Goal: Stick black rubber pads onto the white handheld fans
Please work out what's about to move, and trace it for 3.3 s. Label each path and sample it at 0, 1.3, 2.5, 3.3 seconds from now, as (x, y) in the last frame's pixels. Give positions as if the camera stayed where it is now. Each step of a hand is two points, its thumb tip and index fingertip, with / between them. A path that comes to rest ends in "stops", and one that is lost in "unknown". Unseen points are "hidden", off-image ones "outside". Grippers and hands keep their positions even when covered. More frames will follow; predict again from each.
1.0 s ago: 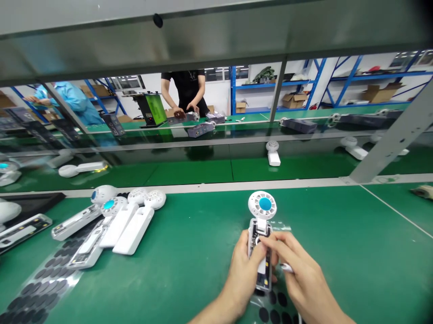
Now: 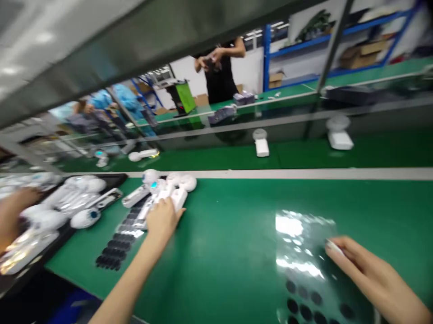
white handheld fan: (178, 196) (321, 236) (314, 231) (309, 236)
white charging cable: (334, 247) (364, 266) (329, 245) (335, 248)
left hand: (182, 206)/(174, 203) (318, 258)/(314, 235) (321, 246)/(311, 232) (295, 226)/(303, 240)
right hand: (326, 246)/(327, 256) (348, 260)/(340, 268) (326, 241)/(310, 244) (339, 248)/(345, 274)

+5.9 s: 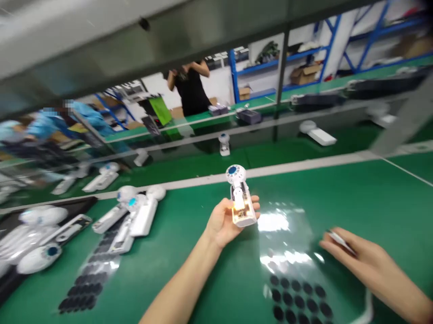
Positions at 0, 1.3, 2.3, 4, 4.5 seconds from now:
white handheld fan: (240, 196) (272, 211) (267, 209) (215, 158) (246, 146)
white handheld fan: (141, 157) (141, 157) (141, 157) (141, 157) (178, 148)
white charging cable: (340, 241) (289, 217) (286, 223) hidden hidden
left hand: (237, 203)/(248, 195) (282, 231)/(279, 213) (277, 221)/(276, 214) (228, 170)/(228, 172) (184, 151)/(179, 150)
right hand: (323, 250)/(333, 265) (282, 215)/(282, 226) (287, 223)/(268, 219) unknown

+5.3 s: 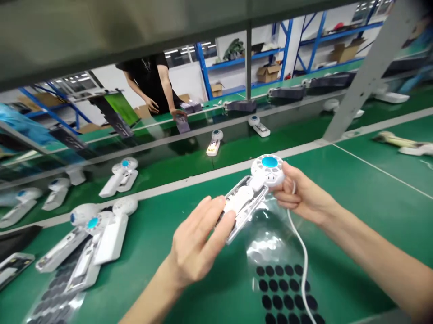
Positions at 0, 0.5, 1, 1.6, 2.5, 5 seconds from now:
white handheld fan: hidden hidden (236, 211) (240, 206) (235, 204) (268, 123)
white handheld fan: (128, 175) (128, 175) (128, 175) (128, 175) (128, 175) (210, 158)
white charging cable: (292, 191) (292, 223) (269, 253) (258, 201) (251, 205) hidden
left hand: (222, 236)/(238, 223) (246, 211)/(255, 222) (251, 210)/(249, 212) (256, 221)/(249, 208) (255, 218)/(247, 207) (213, 174)/(205, 171)
right hand: (277, 166)/(267, 181) (273, 230)/(269, 230) (272, 257)/(274, 268) (254, 201)/(253, 210) (250, 202)/(248, 213) unknown

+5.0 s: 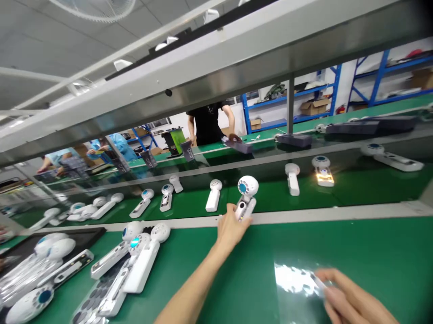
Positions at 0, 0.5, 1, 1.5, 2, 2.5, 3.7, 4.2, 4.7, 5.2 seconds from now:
white handheld fan: (246, 200) (270, 245) (285, 244) (308, 225) (282, 175) stops
white handheld fan: (214, 195) (214, 195) (214, 195) (214, 195) (214, 195) (261, 191) (243, 204) (276, 184) stops
white handheld fan: (176, 183) (176, 183) (176, 183) (176, 183) (176, 183) (176, 183) (176, 183) (214, 173) (261, 193) (320, 260)
white charging cable: hidden (294, 253) (304, 270) (320, 256) (329, 251) (337, 245) (316, 239) (314, 245) (313, 252) (311, 260)
left hand: (247, 216)/(238, 209) (289, 254)/(276, 251) (301, 280)/(286, 246) (315, 264)/(305, 235) (263, 185)/(253, 180) (248, 193)/(258, 199) (243, 200)/(251, 207) (223, 172)/(219, 172) (245, 204)/(255, 206) (290, 255)/(300, 260)

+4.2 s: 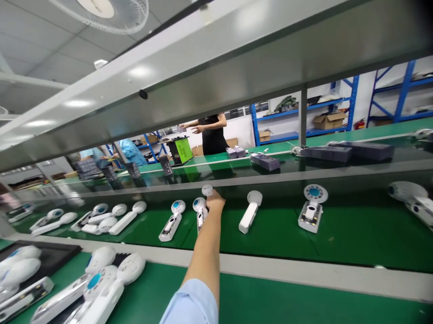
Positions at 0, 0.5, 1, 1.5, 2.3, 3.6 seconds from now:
white handheld fan: (208, 192) (252, 250) hidden hidden hidden hidden
left hand: (223, 190)/(219, 189) (241, 247)/(256, 251) outside unknown

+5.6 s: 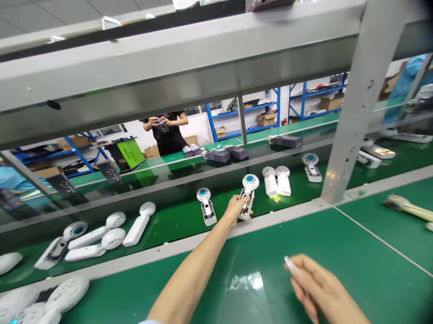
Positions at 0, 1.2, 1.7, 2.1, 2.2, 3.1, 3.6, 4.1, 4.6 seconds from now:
white handheld fan: (248, 196) (264, 254) (263, 207) (270, 189) stops
white handheld fan: (206, 206) (206, 206) (206, 206) (206, 206) (238, 197) (230, 222) (231, 227) (231, 195) (231, 195)
white handheld fan: (139, 224) (139, 224) (139, 224) (139, 224) (139, 224) (139, 224) (139, 224) (193, 205) (205, 221)
white charging cable: (290, 264) (280, 256) (342, 258) (333, 260) (331, 261) (237, 234) (239, 235) (290, 241) (261, 247)
left hand: (248, 195)/(249, 199) (278, 267)/(268, 240) (270, 219)/(259, 203) (247, 196)/(231, 191) (247, 202)/(235, 198) (230, 232)/(233, 234) (241, 246)/(235, 233) (220, 201)/(210, 193) (207, 220)/(220, 219)
right hand: (285, 262)/(289, 284) (269, 255)/(284, 266) (332, 256)/(331, 267) unknown

